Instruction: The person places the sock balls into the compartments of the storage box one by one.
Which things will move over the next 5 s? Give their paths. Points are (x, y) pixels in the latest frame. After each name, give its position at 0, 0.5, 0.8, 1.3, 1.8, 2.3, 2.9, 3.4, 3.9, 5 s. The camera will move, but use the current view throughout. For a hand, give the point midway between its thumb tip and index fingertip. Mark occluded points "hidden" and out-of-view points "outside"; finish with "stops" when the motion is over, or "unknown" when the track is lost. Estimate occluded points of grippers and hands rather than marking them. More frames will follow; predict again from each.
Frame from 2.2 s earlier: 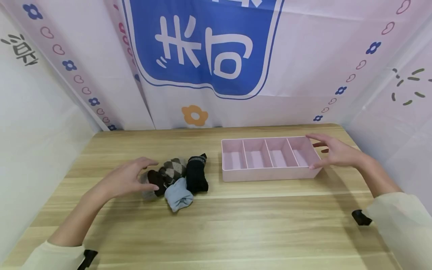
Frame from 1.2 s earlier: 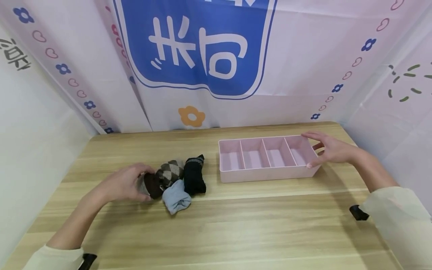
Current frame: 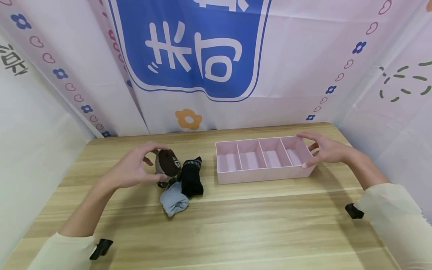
brown and gray sock ball: (167, 164) (188, 160) (197, 157) (212, 155) (224, 155) (237, 155) (247, 156) (260, 151) (269, 149) (278, 146)
left hand: (164, 163) (182, 158) (192, 156) (206, 153) (217, 153) (230, 155) (241, 156) (254, 151) (263, 149) (273, 147)

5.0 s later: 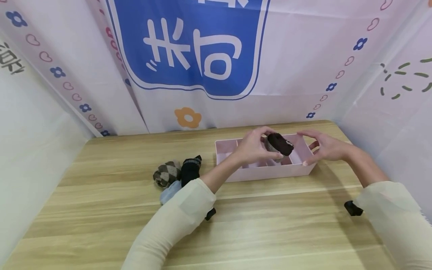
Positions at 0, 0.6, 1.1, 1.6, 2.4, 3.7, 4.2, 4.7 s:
brown and gray sock ball: (278, 145) (282, 144) (290, 141) (298, 141) (300, 148) (297, 154) stops
left hand: (273, 145) (277, 144) (285, 142) (293, 141) (295, 149) (290, 151) (262, 148) (225, 145)

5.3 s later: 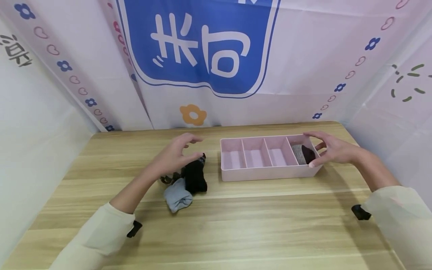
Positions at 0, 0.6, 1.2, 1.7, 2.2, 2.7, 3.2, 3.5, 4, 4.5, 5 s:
black sock ball with striped cuff: (195, 175) (195, 175) (195, 175) (197, 175) (195, 175) (200, 170) (204, 164) (208, 161) (216, 156) (226, 153) (233, 151)
left hand: (197, 147) (193, 161) (193, 168) (192, 168) (192, 167) (195, 163) (199, 157) (202, 154) (208, 149) (215, 145) (223, 145)

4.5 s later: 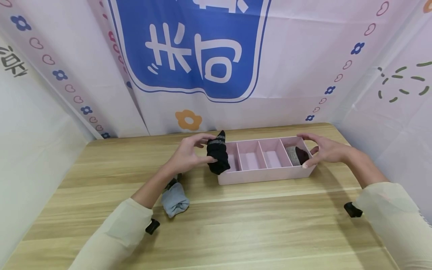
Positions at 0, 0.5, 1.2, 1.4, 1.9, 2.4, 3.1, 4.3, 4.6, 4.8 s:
black sock ball with striped cuff: (218, 154) (226, 153) (241, 153) (244, 153) (253, 154) (260, 153) (271, 152) stops
left hand: (210, 149) (218, 148) (233, 149) (236, 149) (246, 148) (253, 148) (263, 146) (268, 152) stops

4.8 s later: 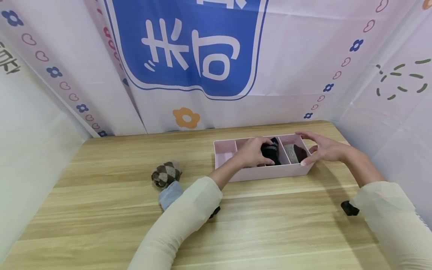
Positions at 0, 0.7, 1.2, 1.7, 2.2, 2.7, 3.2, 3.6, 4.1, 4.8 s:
left hand: (267, 153) (262, 154) (239, 146) (214, 148) (195, 153) (176, 159) (168, 167) (164, 172) (162, 172) (162, 169)

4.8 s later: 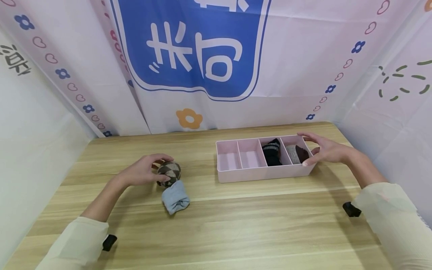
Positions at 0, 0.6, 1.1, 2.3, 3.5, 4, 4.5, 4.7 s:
argyle patterned sock ball: (169, 173) (174, 169) (180, 163) (199, 154) (223, 146) (233, 147) (243, 148) (246, 149)
left hand: (166, 168) (171, 165) (178, 158) (197, 150) (220, 142) (230, 143) (241, 145) (244, 145)

